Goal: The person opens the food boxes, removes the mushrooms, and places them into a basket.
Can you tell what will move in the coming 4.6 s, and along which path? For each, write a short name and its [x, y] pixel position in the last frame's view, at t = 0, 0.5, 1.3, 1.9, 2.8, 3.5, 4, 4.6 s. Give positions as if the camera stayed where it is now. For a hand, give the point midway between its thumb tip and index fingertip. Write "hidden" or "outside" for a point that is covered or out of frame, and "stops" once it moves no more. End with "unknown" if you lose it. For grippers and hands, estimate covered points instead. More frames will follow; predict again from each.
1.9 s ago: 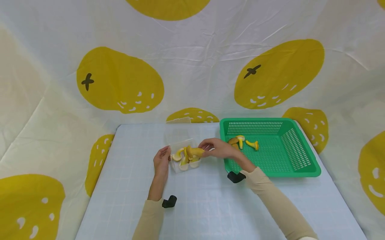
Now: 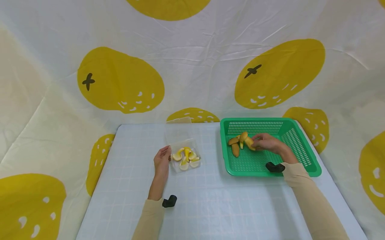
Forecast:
brown thick-stemmed mushroom: [247, 141] [245, 146] [244, 150] stops
right hand: [252, 143] [252, 149] [250, 147] [232, 139] [203, 144] [189, 152] [187, 154] [188, 147]

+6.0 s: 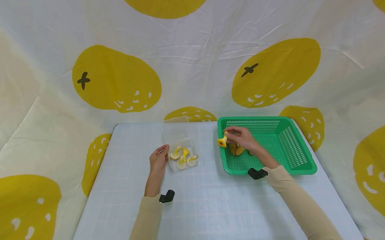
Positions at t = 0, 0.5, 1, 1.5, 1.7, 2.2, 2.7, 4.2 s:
yellow chanterelle mushroom: [223, 141] [233, 145] [236, 156] [234, 159] [231, 156] stops
right hand: [226, 134] [236, 138] [237, 150] [235, 153] [235, 149] [227, 140] [214, 137] [180, 154]

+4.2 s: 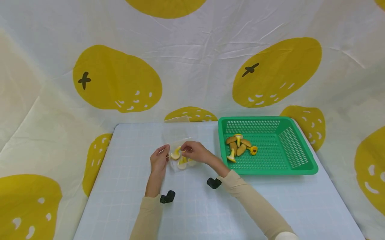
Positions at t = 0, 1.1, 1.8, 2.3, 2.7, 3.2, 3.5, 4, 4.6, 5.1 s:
yellow chanterelle mushroom: [182, 163] [179, 160] [189, 153] [202, 142] [213, 139] [230, 138] [236, 142] [240, 151] [240, 155] [240, 156]
right hand: [181, 154] [179, 158] [191, 154] [204, 146] [216, 142] [233, 142] [238, 146] [243, 155] [244, 158] [240, 146]

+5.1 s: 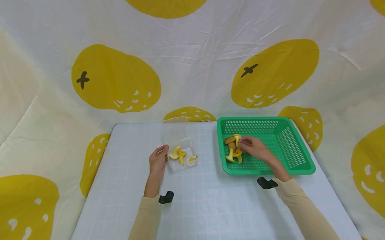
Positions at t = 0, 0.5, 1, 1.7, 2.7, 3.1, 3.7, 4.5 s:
yellow chanterelle mushroom: [191, 161] [191, 161] [191, 161] [191, 161] hidden hidden [184, 158] [194, 150]
right hand: [238, 146] [222, 140] [205, 140] [187, 149] unknown

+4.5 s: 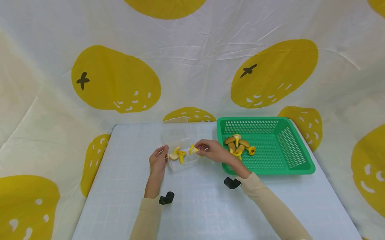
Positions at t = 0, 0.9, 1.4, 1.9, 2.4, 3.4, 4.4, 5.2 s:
yellow chanterelle mushroom: [194, 150] [223, 143] [239, 144] [246, 149] [245, 149] hidden [244, 149] [244, 149]
right hand: [195, 152] [225, 144] [241, 146] [248, 151] [250, 155] [228, 142] [198, 143] [178, 150]

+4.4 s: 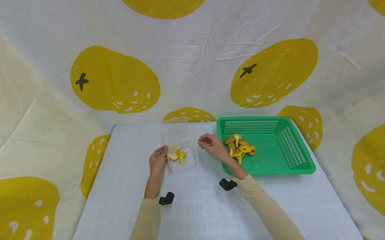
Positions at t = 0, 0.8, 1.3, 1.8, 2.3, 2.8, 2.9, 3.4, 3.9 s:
yellow chanterelle mushroom: [182, 157] [182, 157] [181, 158] [182, 157] [183, 153] [191, 148] [193, 147] [209, 145] [225, 144]
right hand: [198, 143] [178, 150] [178, 154] [179, 153] [183, 149] [193, 145] [195, 144] [212, 143] [230, 142]

